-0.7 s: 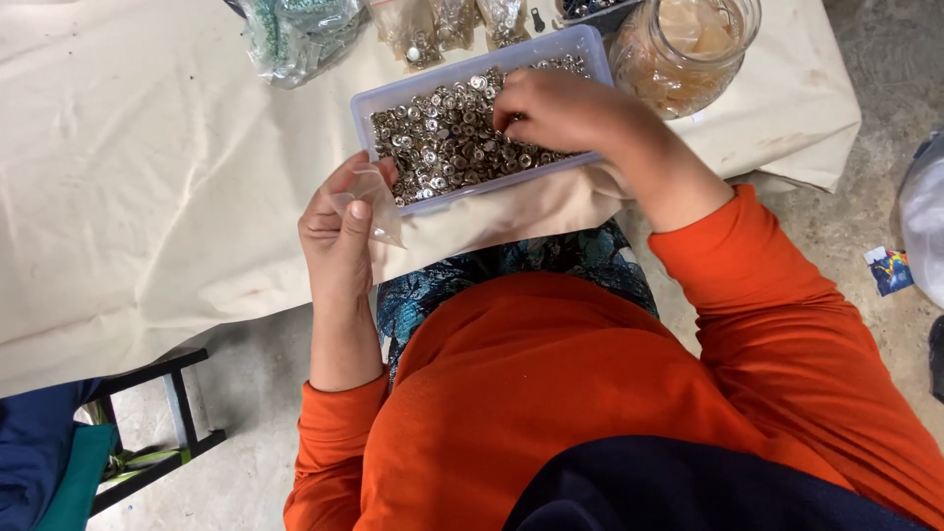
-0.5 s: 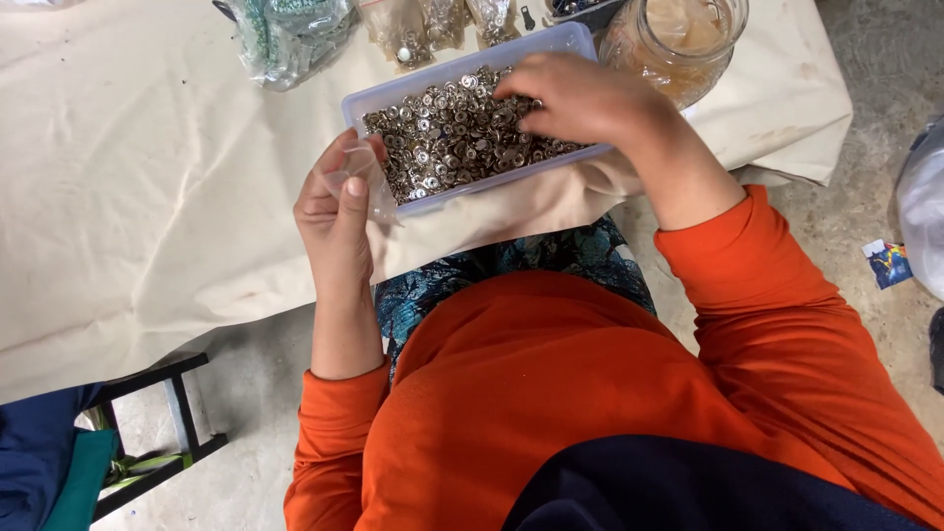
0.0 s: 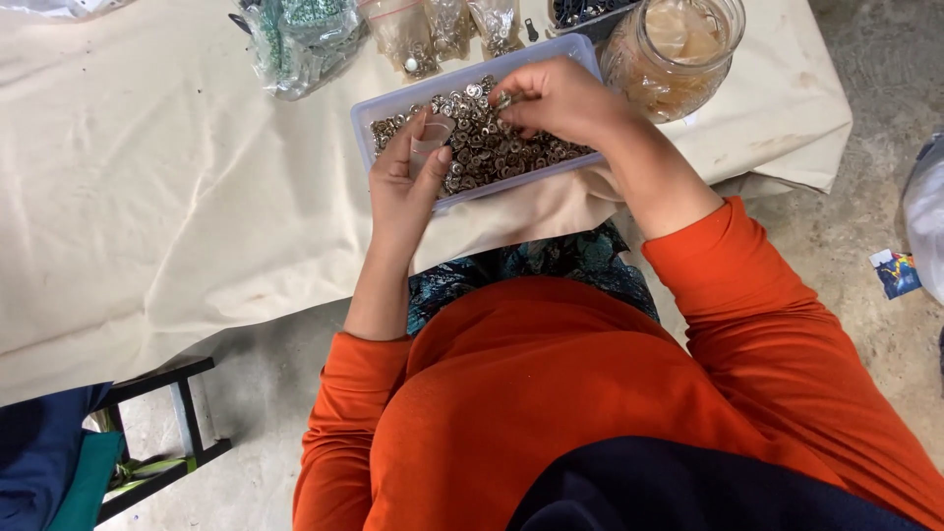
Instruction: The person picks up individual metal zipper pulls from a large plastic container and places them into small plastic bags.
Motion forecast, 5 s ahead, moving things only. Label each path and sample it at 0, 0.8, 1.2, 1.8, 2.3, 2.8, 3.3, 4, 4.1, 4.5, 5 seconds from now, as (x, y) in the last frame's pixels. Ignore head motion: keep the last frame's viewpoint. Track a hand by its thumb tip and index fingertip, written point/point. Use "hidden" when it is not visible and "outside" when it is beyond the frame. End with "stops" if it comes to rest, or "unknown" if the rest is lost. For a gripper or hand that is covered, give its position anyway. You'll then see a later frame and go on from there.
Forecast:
small silver metal piece: (504, 100) (452, 107) (456, 114) hidden hidden hidden hidden hidden hidden hidden hidden
small silver metal piece: hidden hidden hidden (489, 116) (446, 110) (439, 117) hidden hidden hidden hidden hidden
small silver metal piece: hidden hidden hidden hidden hidden hidden hidden (474, 88) (458, 101) (440, 104) (435, 117)
right hand: (503, 117)/(488, 101) (451, 121)/(436, 112) (472, 114)/(455, 108) (492, 119)/(487, 113) (453, 117)/(434, 101) (446, 115)/(425, 114) (498, 151)/(459, 117) (482, 88)/(472, 87) (466, 98)/(454, 96) (452, 96)/(434, 93) (444, 106)/(428, 112)

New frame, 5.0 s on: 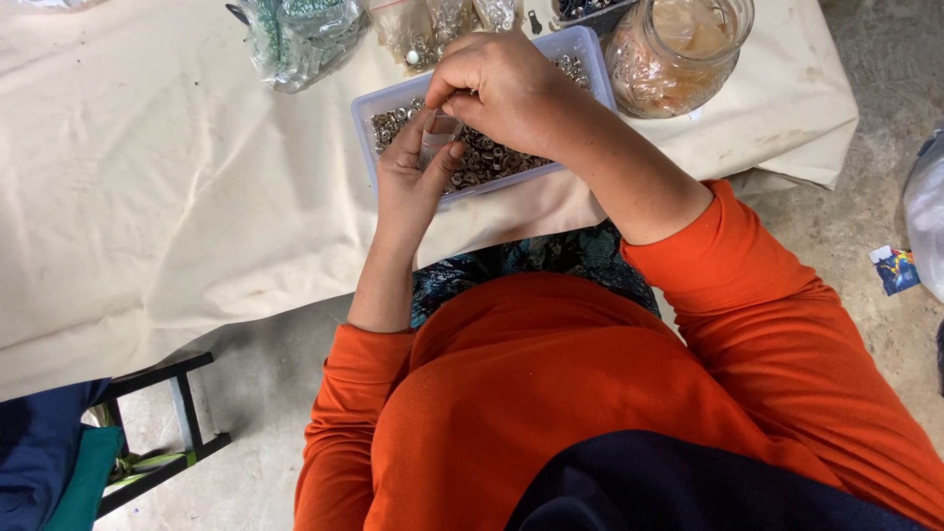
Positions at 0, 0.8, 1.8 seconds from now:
right hand: (447, 99)/(431, 105) (511, 134)/(492, 122) (464, 91)/(432, 98)

